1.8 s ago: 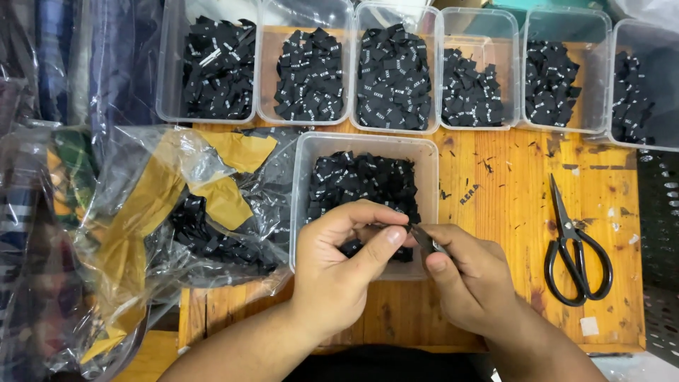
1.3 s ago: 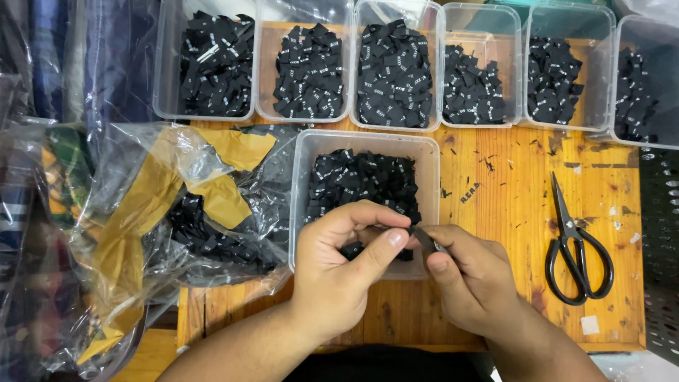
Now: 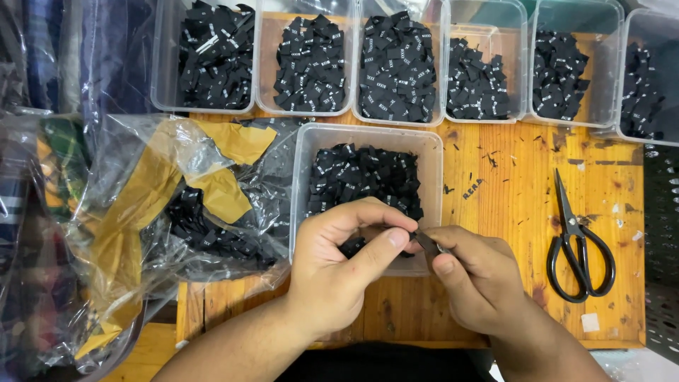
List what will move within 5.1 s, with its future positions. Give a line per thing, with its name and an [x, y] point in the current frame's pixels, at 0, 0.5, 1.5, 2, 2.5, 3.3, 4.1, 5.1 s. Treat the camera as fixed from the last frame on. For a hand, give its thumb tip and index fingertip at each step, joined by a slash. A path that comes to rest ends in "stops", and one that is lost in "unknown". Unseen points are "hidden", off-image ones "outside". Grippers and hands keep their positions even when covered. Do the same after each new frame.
small metal thread snips: [430, 245] [430, 246] [467, 240] [478, 237] [477, 237] [474, 227] [435, 243] [430, 243]
small black fabric label: [414, 232] [415, 235] [429, 255] [435, 241] [435, 244] [427, 231] [413, 231] [413, 234]
bunch of black fabric labels: [352, 246] [355, 247] [377, 260] [373, 255] [373, 255] [365, 249] [355, 253] [356, 252]
left hand: [405, 232]/[413, 228] [408, 234]/[416, 229] [434, 271]/[423, 218] [431, 250]/[427, 243] [432, 252]/[431, 241] [421, 240]/[420, 232] [407, 234]/[405, 237] [407, 237]/[403, 240]
right hand: [439, 258]/[412, 241] [439, 260]/[415, 240] [440, 250]/[436, 243] [445, 244]/[441, 240] [443, 245]/[443, 240] [470, 245]/[442, 234] [443, 254]/[417, 241] [438, 257]/[416, 243]

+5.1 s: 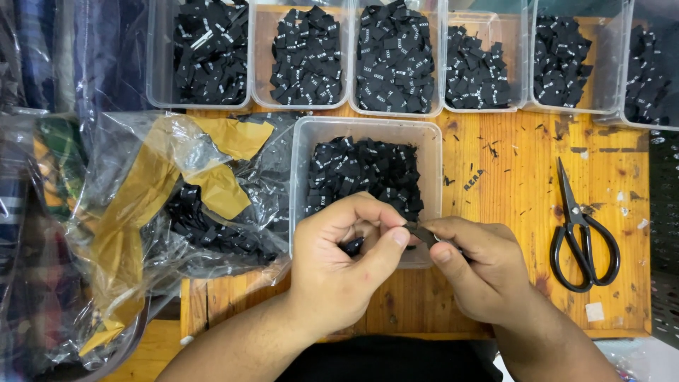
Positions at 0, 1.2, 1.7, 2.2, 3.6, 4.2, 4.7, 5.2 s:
small metal thread snips: [428, 236] [428, 235] [431, 235] [466, 240] [464, 234] [465, 235] [461, 227] [487, 210]
small black fabric label: [408, 226] [408, 225] [409, 225] [429, 238] hidden hidden hidden hidden
bunch of black fabric labels: [351, 245] [351, 246] [351, 245] [360, 245] hidden [361, 221] [379, 228] [373, 222]
small black fabric label: hidden hidden hidden hidden hidden hidden [413, 224] [435, 214]
left hand: [403, 229]/[399, 233] [404, 229]/[402, 230] [404, 228]/[403, 231] [425, 243]/[428, 233] [205, 100]/[198, 82] [367, 231]/[407, 179] [408, 229]/[420, 176] [388, 239]/[420, 206]
right hand: [436, 249]/[414, 236] [435, 247]/[413, 232] [439, 246]/[416, 230] [426, 244]/[428, 238] [437, 239]/[431, 219] [435, 237]/[431, 218] [425, 235]/[426, 222] [451, 215]/[453, 215]

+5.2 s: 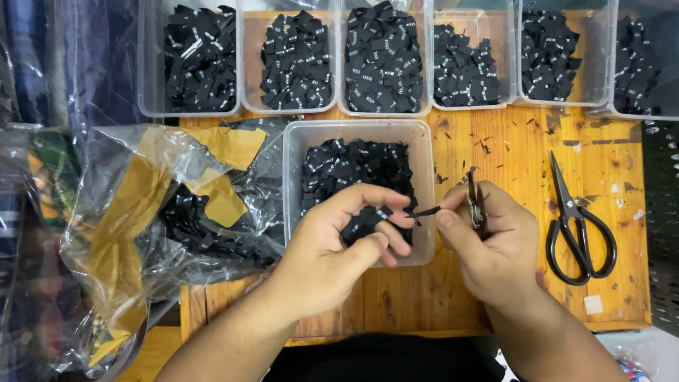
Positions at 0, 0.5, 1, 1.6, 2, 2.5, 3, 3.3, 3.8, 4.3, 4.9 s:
small metal thread snips: [476, 207] [459, 222] [455, 222] [453, 232] [456, 231] [423, 240] [416, 239] [414, 238] [418, 237] [438, 238] [455, 243]
bunch of black fabric labels: [363, 223] [356, 230] [348, 230] [355, 242] [345, 235] [339, 235] [337, 237] [337, 237] [335, 239] [339, 242] [346, 254]
small black fabric label: [425, 212] [412, 224] [401, 221] [412, 231] [396, 218] [389, 226] [391, 226] [391, 226] [392, 227] [393, 239] [412, 237]
left hand: [378, 239]/[408, 206] [398, 230]/[397, 228] [391, 228]/[388, 225] [406, 239]/[405, 237] [387, 224]/[390, 215] [376, 223]/[385, 218] [382, 229]/[388, 219] [383, 230]/[387, 221] [384, 234]/[385, 225] [380, 236]/[383, 224] [397, 243]/[391, 237]
right hand: [441, 212]/[443, 213] [427, 227]/[426, 220] [429, 227]/[422, 217] [421, 238]/[423, 234] [434, 238]/[424, 224] [419, 258]/[403, 226] [416, 258]/[400, 232] [416, 255]/[398, 229] [422, 253]/[402, 230] [412, 252]/[408, 228] [424, 244]/[426, 243]

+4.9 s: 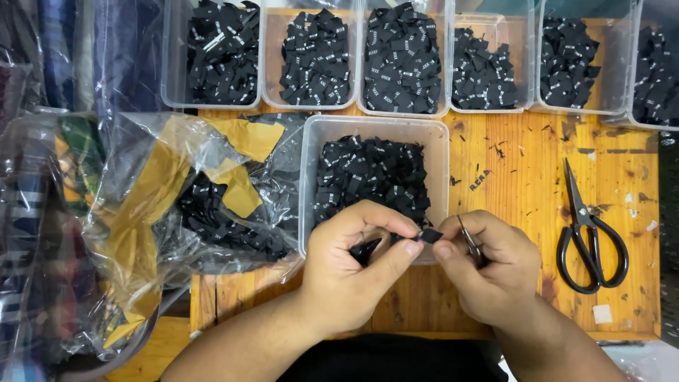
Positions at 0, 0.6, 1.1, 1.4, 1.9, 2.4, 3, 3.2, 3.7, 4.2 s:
small metal thread snips: [471, 244] [474, 243] [463, 247] [462, 246] [463, 244] [453, 240] [450, 241] [450, 240] [460, 241] [453, 239]
bunch of black fabric labels: [365, 249] [370, 252] [374, 254] [372, 254] [371, 252] [366, 251] [368, 257] [365, 257] [352, 243] [352, 238]
small black fabric label: [430, 236] [434, 233] [425, 245] [428, 244] [428, 241] [420, 236] [423, 246] [423, 244] [410, 222] [402, 218]
left hand: [416, 241]/[410, 234] [420, 246]/[415, 237] [428, 252]/[431, 238] [426, 249]/[428, 244] [422, 246]/[427, 241] [415, 240]/[416, 237] [418, 250]/[419, 247] [415, 247]/[417, 244] [397, 229]/[400, 221] [389, 222]/[393, 217]
right hand: [440, 244]/[442, 243] [442, 243]/[448, 242] [433, 253]/[441, 253] [433, 249]/[440, 248] [432, 247]/[437, 244] [426, 250]/[431, 243] [422, 252]/[426, 242] [425, 250]/[427, 239] stops

